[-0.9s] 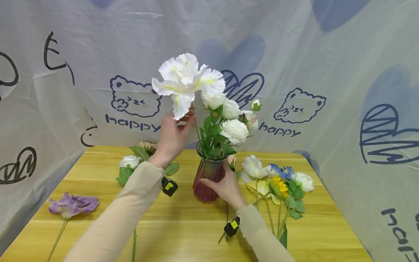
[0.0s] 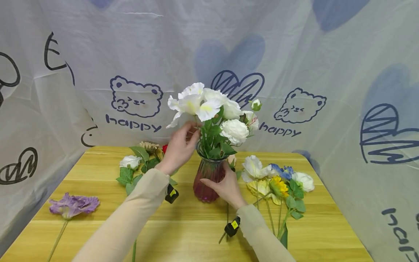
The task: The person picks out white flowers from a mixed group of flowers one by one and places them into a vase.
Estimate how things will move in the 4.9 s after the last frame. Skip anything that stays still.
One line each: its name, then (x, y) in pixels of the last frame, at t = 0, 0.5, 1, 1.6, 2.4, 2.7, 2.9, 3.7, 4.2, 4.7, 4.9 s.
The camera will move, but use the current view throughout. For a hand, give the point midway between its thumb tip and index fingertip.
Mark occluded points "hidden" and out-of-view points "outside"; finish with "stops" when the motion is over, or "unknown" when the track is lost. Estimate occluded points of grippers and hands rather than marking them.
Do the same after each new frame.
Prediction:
white iris: (194, 108) (194, 114) (194, 118) (198, 122) stops
left hand: (200, 129) (199, 130) (200, 132) (202, 137) (196, 137) (191, 142) (189, 149) (165, 166) (143, 174) (138, 190) (140, 196)

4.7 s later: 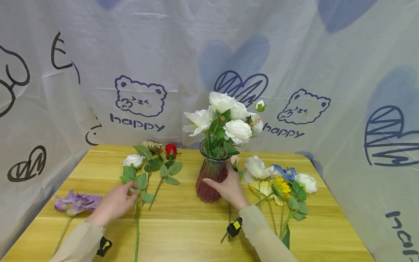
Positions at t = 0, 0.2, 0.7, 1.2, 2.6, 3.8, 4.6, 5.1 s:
large white rose: (136, 182) (136, 182) (136, 182) (137, 185) (139, 181) (146, 153) (159, 108) (162, 77)
left hand: (142, 189) (143, 195) (146, 201) (146, 200) (144, 197) (152, 167) (172, 134) (182, 114)

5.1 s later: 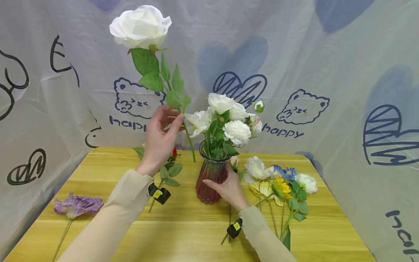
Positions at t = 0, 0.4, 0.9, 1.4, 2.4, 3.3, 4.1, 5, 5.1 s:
large white rose: (161, 79) (166, 67) (181, 75) (194, 92) (196, 111) (212, 110) (206, 120) (203, 117) (203, 119)
left hand: (182, 115) (187, 108) (197, 114) (204, 127) (203, 137) (210, 134) (209, 145) (205, 140) (206, 141)

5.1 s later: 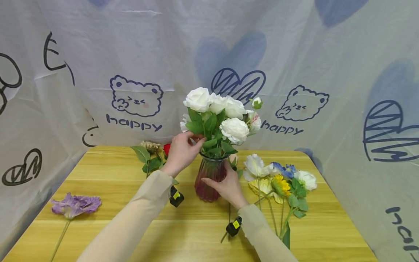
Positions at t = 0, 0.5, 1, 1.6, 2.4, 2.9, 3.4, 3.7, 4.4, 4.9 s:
large white rose: (201, 116) (202, 119) (182, 125) stops
purple glass vase: (211, 175) (211, 175) (210, 175) (196, 177) stops
left hand: (204, 139) (200, 144) (183, 155) (168, 171) (190, 190) (210, 196) (215, 199) (217, 201) (218, 202) (230, 218)
right hand: (208, 165) (208, 165) (208, 164) (196, 166) (218, 178) (242, 185) (253, 192) (252, 193) (250, 192) (250, 190)

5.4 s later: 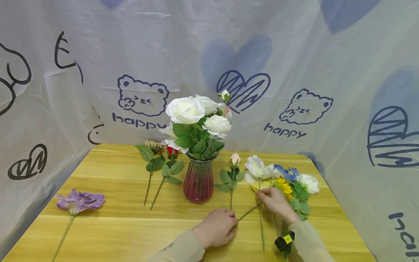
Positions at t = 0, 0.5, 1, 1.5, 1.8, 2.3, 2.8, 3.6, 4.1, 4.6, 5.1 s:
white iris: (259, 175) (260, 175) (261, 172) (261, 165) (259, 158) (253, 148) (249, 139) (242, 123) (244, 106) (264, 82) (250, 88)
left hand: (233, 225) (233, 227) (238, 234) (239, 234) (236, 223) (227, 198) (213, 180) (200, 166) (197, 159) (195, 156) (194, 156)
right hand: (253, 190) (253, 189) (253, 185) (252, 178) (252, 176) (247, 164) (242, 158) (233, 145) (231, 132) (240, 113) (228, 118)

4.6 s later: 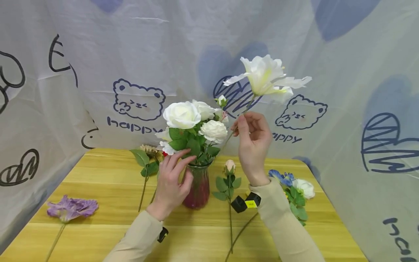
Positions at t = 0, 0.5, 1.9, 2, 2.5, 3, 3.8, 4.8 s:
white iris: (261, 87) (247, 93) (202, 143) (202, 143) (201, 149) (203, 154) stops
left hand: (192, 161) (190, 160) (177, 169) (176, 169) (178, 171) (181, 179) (195, 192) (225, 205)
right hand: (237, 118) (225, 123) (197, 156) (198, 158) (201, 159) (203, 164) (212, 179) (245, 193)

